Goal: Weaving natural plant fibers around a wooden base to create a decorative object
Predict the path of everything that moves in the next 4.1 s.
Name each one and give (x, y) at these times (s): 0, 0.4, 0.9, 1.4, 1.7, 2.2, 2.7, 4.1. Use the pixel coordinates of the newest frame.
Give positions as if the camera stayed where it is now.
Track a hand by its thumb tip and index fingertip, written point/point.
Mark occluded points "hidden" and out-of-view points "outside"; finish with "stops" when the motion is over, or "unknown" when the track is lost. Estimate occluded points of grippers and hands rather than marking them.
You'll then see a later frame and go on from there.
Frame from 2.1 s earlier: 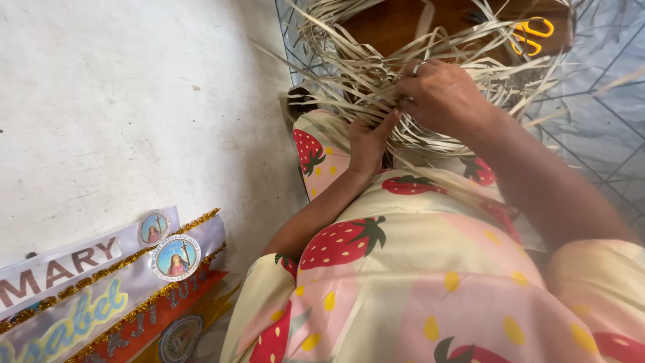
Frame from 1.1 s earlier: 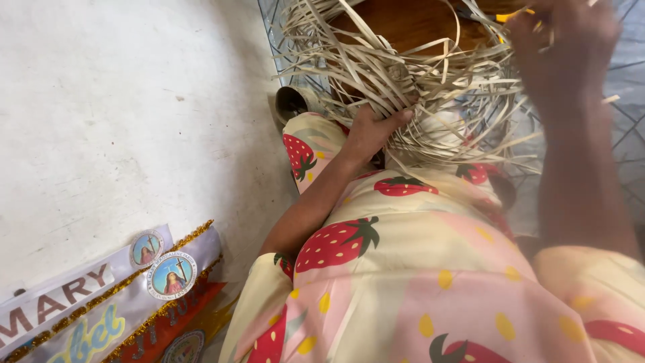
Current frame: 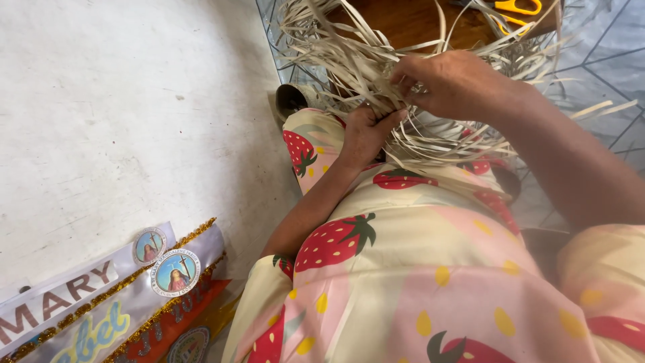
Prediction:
woven bundle of dried leaf strips: (391, 83) (383, 87) (384, 86) (401, 89) (401, 89) (413, 93) (406, 92) (391, 95)
left hand: (404, 114)/(382, 130) (397, 113)/(378, 131) (394, 113)/(391, 114) (403, 111)/(403, 98) (394, 115)/(394, 106) (413, 115)/(413, 108) (414, 121)/(398, 129) (404, 126)/(390, 135)
right hand: (414, 98)/(396, 79) (405, 101)/(387, 78) (405, 99)/(389, 81) (410, 109)/(414, 99) (411, 100)/(420, 94) (424, 129)/(439, 138) (432, 94)/(441, 103) (406, 112)/(408, 104)

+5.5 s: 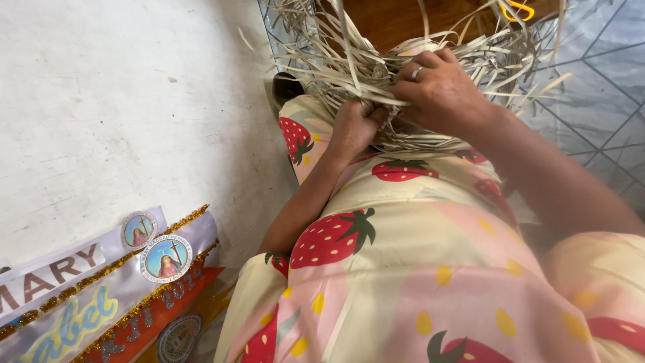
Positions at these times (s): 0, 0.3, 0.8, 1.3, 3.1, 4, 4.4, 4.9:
woven bundle of dried leaf strips: (381, 81) (383, 84) (381, 82) (382, 83) (394, 79) (383, 93) (383, 92) (384, 87)
left hand: (387, 107)/(382, 108) (385, 106)/(391, 104) (392, 107)/(383, 104) (385, 109)/(384, 105) (398, 96)/(390, 91) (213, 68)/(227, 61) (346, 116)/(322, 99) (366, 99)/(356, 103)
right hand: (401, 108)/(398, 95) (395, 123)/(400, 102) (402, 102)/(388, 95) (396, 101)/(400, 96) unknown

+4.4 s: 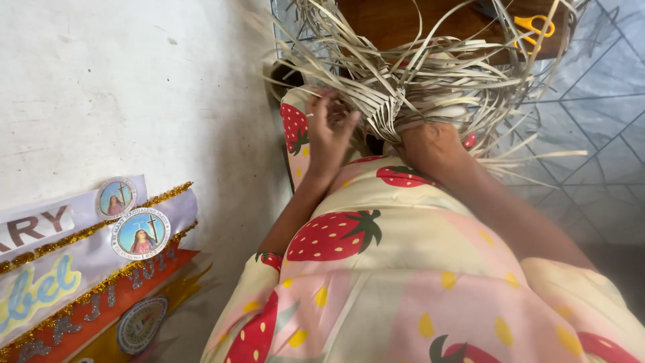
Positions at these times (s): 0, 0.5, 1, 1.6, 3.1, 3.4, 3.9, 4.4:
woven bundle of dried leaf strips: (393, 96) (398, 91) (385, 87) (385, 80) (402, 87) (404, 83) (415, 84) (417, 83)
left hand: (358, 112)/(335, 91) (382, 99)/(367, 101) (395, 110)/(389, 102) (397, 94)/(376, 68) (402, 102)/(408, 94) (396, 95)/(402, 86) (403, 93)/(408, 78) (401, 98)/(404, 87)
right hand: (395, 143)/(409, 143) (392, 146)/(409, 144) (402, 91)/(395, 86) (402, 76)/(400, 80) (424, 86)/(418, 78) (423, 80)/(421, 78) (430, 109)/(431, 106) (428, 114)/(432, 106)

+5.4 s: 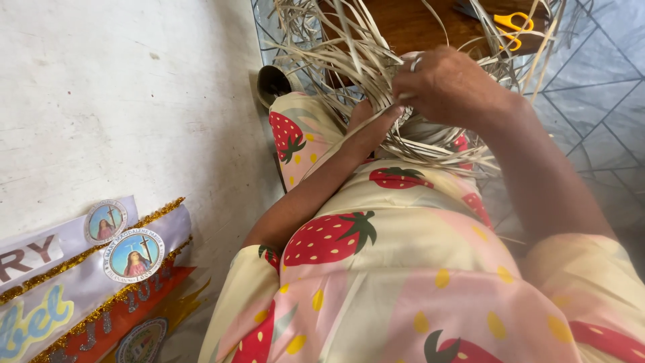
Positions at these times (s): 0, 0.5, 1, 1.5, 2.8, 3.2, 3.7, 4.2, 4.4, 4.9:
woven bundle of dried leaf strips: (391, 86) (401, 90) (402, 90) (398, 88) (395, 89) (390, 90) (389, 101) (391, 95) (388, 96) (395, 99)
left hand: (403, 103)/(386, 112) (402, 111)/(397, 112) (395, 108)/(389, 106) (400, 104)/(396, 109) (401, 108)/(396, 116) (394, 107)/(386, 122) (377, 163)/(376, 148) (383, 100)/(365, 116) (384, 105)/(362, 120) (387, 112)/(369, 133)
right hand: (405, 94)/(402, 96) (398, 47)/(398, 44) (443, 17)/(431, 42) (425, 86)/(426, 85) (406, 92)/(405, 87) (396, 86)/(399, 85) (395, 82)/(401, 80) (394, 84)/(400, 73) (395, 92)/(388, 76) (394, 115)/(395, 113)

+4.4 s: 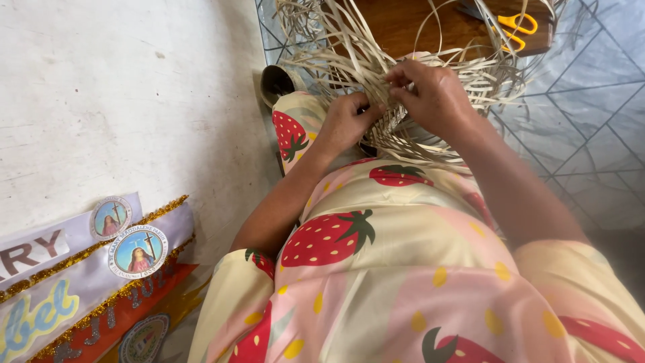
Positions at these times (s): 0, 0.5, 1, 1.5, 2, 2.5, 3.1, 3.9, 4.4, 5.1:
woven bundle of dried leaf strips: (389, 97) (395, 100) (390, 102) (394, 93) (417, 91) (407, 87) (403, 81) (423, 87) stops
left hand: (385, 106)/(363, 120) (387, 112)/(369, 133) (381, 122)/(377, 133) (387, 115)/(374, 125) (413, 118)/(400, 132) (409, 113)/(397, 125) (409, 120)/(400, 130) (413, 116)/(416, 114) (421, 124)/(424, 121) (408, 112)/(406, 109)
right hand: (396, 92)/(389, 76) (395, 115)/(396, 113) (391, 119)/(394, 117) (389, 106)/(396, 105) (414, 54)/(422, 50) (419, 77)/(415, 74) (402, 104)/(401, 97) (425, 126)/(427, 111) (424, 128)/(431, 132) (433, 140)/(432, 130)

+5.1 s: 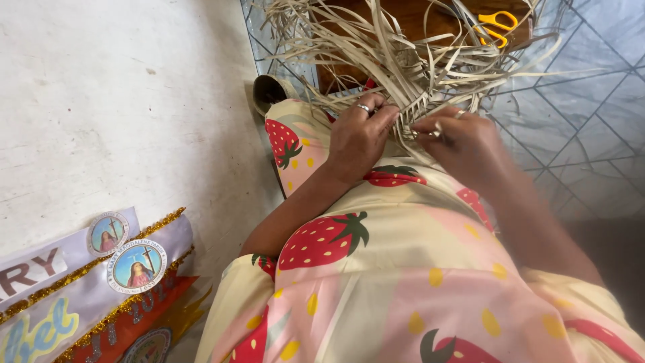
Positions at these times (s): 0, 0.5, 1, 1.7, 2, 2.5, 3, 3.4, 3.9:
woven bundle of dried leaf strips: (411, 89) (418, 89) (418, 89) (400, 81) (399, 83) (401, 84) (406, 92) (398, 93) (398, 93)
left hand: (395, 112)/(394, 110) (410, 120)/(408, 118) (407, 121)/(405, 122) (399, 125)/(393, 121) (398, 121)/(394, 125) (390, 117)/(387, 119) (397, 119)/(398, 114) (400, 124)/(391, 127) (392, 118)/(392, 117)
right hand: (422, 138)/(420, 128) (412, 139)/(419, 136) (414, 145)/(414, 139) (398, 118)/(399, 121) (406, 108)/(409, 98) (405, 138)/(413, 133) (460, 123)/(464, 114) (413, 105)/(403, 102) (429, 72)/(437, 78)

